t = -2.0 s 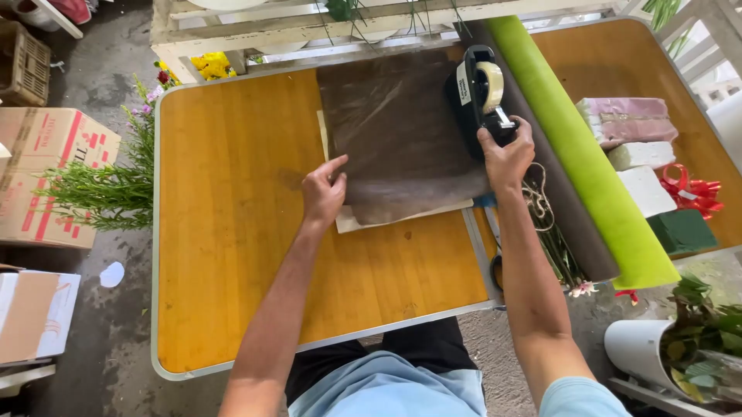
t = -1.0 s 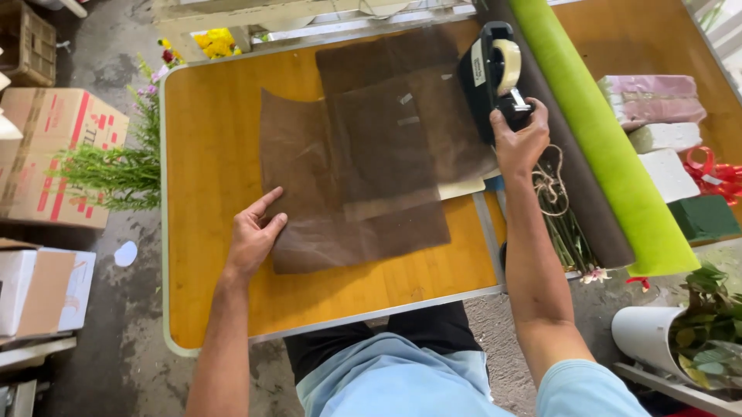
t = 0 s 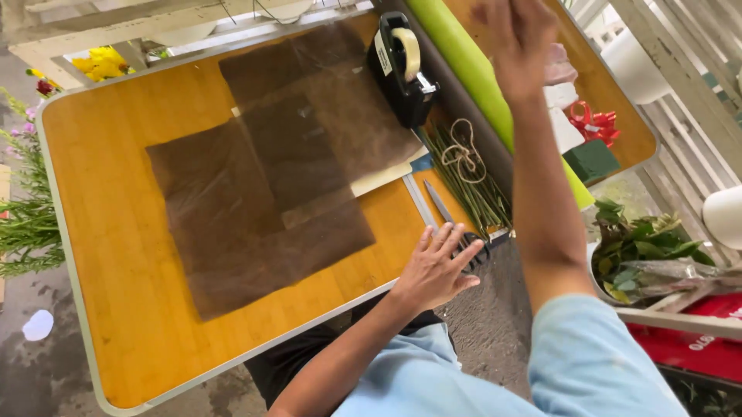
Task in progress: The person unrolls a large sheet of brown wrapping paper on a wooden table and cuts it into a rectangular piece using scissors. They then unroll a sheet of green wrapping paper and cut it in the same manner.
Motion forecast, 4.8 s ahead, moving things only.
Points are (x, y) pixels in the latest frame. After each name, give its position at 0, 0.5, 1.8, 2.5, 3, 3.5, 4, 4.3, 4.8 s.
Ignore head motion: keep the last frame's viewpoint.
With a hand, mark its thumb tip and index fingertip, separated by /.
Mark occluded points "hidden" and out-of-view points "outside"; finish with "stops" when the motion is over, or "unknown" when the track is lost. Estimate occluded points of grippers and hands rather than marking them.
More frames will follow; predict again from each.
roll of brown wrapping paper: (461, 98) (464, 101) (430, 169) (207, 243) (196, 271) (190, 280) (155, 320) (152, 341) (61, 275)
black-handled scissors: (452, 222) (449, 195) hidden (435, 202) stops
left hand: (479, 280)/(480, 243) (463, 222)/(456, 189) (370, 224)/(367, 192) (230, 237)/(225, 231) (218, 254)/(208, 252) (195, 245)/(173, 244) (135, 290)/(117, 300) (111, 320)/(103, 333) (35, 211)/(23, 208)
right hand: outside/(485, 23) (493, 176)/(501, 138) (485, 318)/(486, 273) (280, 249)/(270, 229) (303, 223)/(294, 212) (303, 217)/(295, 207) (330, 224)/(305, 196) (320, 194)/(316, 184) (316, 302)/(297, 283)

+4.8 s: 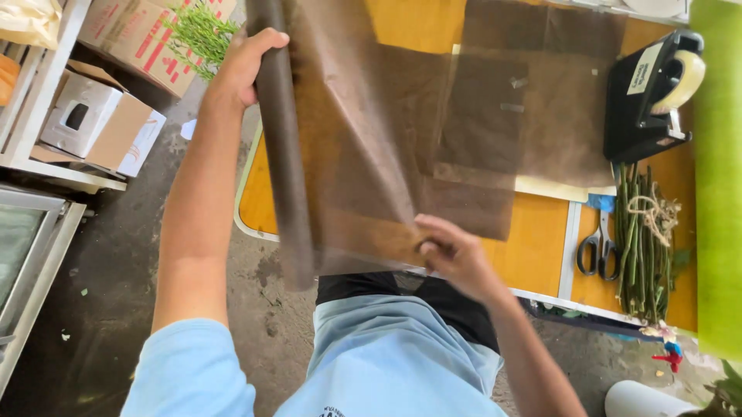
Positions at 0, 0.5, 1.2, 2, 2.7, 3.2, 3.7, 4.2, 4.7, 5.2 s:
cut sheet of brown wrapping paper: (438, 145) (434, 145) (428, 187) (428, 188) (441, 187) (466, 131) (484, 86) (477, 37) stops
roll of brown wrapping paper: (276, 98) (276, 106) (287, 137) (296, 129) (303, 122) (309, 105) (307, 98) stops
left hand: (285, 39)/(273, 33) (301, 43)/(299, 27) (312, 79)/(296, 77) unknown
right hand: (423, 251)/(417, 225) (405, 232)/(404, 207) (410, 265)/(409, 238) (391, 275)/(385, 264) (416, 106)/(430, 91) (466, 30)/(478, 24) (419, 48)/(424, 35) (398, 13)/outside (395, 14)/outside (392, 25)/outside

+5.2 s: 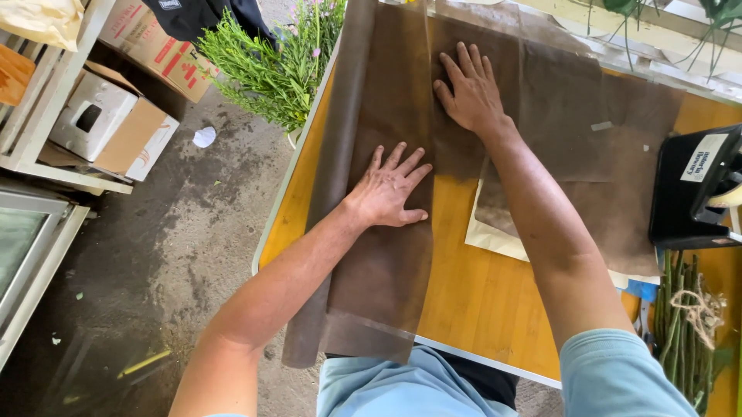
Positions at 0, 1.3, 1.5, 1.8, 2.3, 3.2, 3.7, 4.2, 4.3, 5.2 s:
cut sheet of brown wrapping paper: (522, 98) (524, 116) (521, 133) (538, 170) (518, 304) (478, 255) (476, 256) (588, 296) (588, 296) (521, 262)
roll of brown wrapping paper: (336, 151) (337, 162) (333, 168) (335, 172) (338, 169) (247, 185) (249, 284) (397, 246) (392, 234) (374, 182)
left hand: (426, 215)/(430, 165) (427, 215)/(433, 168) (426, 216)/(432, 170) (426, 230)/(434, 171) (426, 212)/(436, 170) (279, 130)/(273, 96) (285, 244)/(282, 175) (442, 250)/(455, 212) (423, 234)/(435, 200) (408, 173)/(385, 150)
right hand: (437, 82)/(443, 53) (444, 175)/(441, 138) (456, 166)/(452, 151) (497, 221)/(505, 232) (425, 336)/(428, 317) (436, 259)/(452, 223) (477, 256)/(493, 223) (501, 272)/(518, 219) (519, 268)/(521, 218) (548, 201)/(556, 192)

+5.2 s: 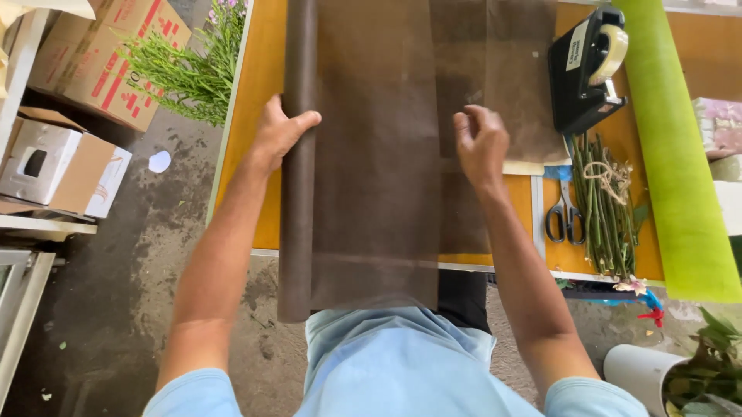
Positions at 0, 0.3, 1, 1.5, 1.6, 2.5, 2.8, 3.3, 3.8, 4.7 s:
cut sheet of brown wrapping paper: (446, 174) (423, 165) (396, 145) stops
roll of brown wrapping paper: (299, 133) (309, 122) (304, 113) (297, 128) (291, 128) (261, 126) (266, 120) (268, 123) (263, 129) (271, 117)
left hand: (325, 116)/(303, 103) (339, 105)/(322, 83) (326, 92)/(313, 88) (315, 122)/(308, 75) (305, 104)/(295, 59) (276, 128)/(271, 88) (273, 112)/(276, 72) (280, 120)/(286, 88) (308, 120)/(309, 82) (328, 123)/(319, 91)
right hand: (455, 114)/(462, 105) (459, 118)/(463, 103) (423, 82)/(439, 65) (433, 104)/(429, 85) (444, 103)/(441, 84) (455, 117)/(461, 99) (471, 114)/(480, 101) (467, 61)/(462, 53) (474, 66)/(472, 57) (440, 32)/(439, 11)

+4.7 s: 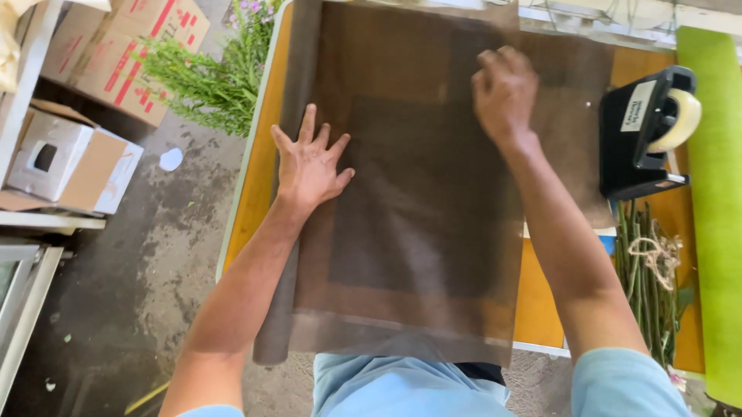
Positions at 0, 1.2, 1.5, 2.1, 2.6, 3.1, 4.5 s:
roll of brown wrapping paper: (292, 156) (292, 162) (296, 151) (289, 163) (291, 162) (289, 164) (311, 179)
black-handled scissors: (610, 297) (610, 297) (610, 297) (595, 316) (597, 390) (491, 267) (577, 266)
left hand: (353, 170)/(346, 133) (349, 175)/(343, 138) (354, 181)/(345, 138) (353, 184)/(345, 146) (354, 184)/(346, 144) (300, 146)/(269, 109) (320, 164)/(319, 146)
right hand: (484, 78)/(486, 55) (507, 292)/(510, 276) (562, 289)/(568, 281) (591, 329)/(603, 323) (583, 409)/(596, 395) (488, 278)/(500, 272) (573, 281)/(580, 277)

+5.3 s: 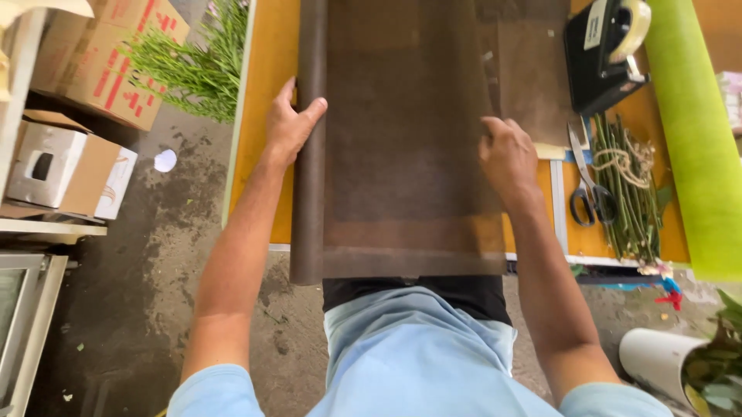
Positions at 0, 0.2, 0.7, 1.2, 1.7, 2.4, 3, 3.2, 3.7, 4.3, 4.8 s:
black-handled scissors: (587, 188) (587, 188) (587, 188) (589, 178) (581, 168) (585, 181) stops
left hand: (322, 99)/(293, 77) (322, 97)/(296, 77) (310, 102)/(295, 81) (303, 106)/(293, 81) (314, 106)/(294, 95) (310, 104)/(297, 77) (307, 113)/(304, 90) (309, 110)/(304, 85) (295, 108)/(279, 90) (308, 164)/(290, 136) (327, 150)/(295, 127)
right hand: (482, 139)/(480, 119) (492, 149)/(494, 128) (492, 151)/(494, 140) (581, 207)/(583, 200) (561, 192)/(571, 183) (501, 207)/(509, 186) (450, 71)/(466, 48) (450, 73)/(469, 48) (315, 231)/(295, 205) (315, 235)/(314, 224) (581, 204)/(582, 194)

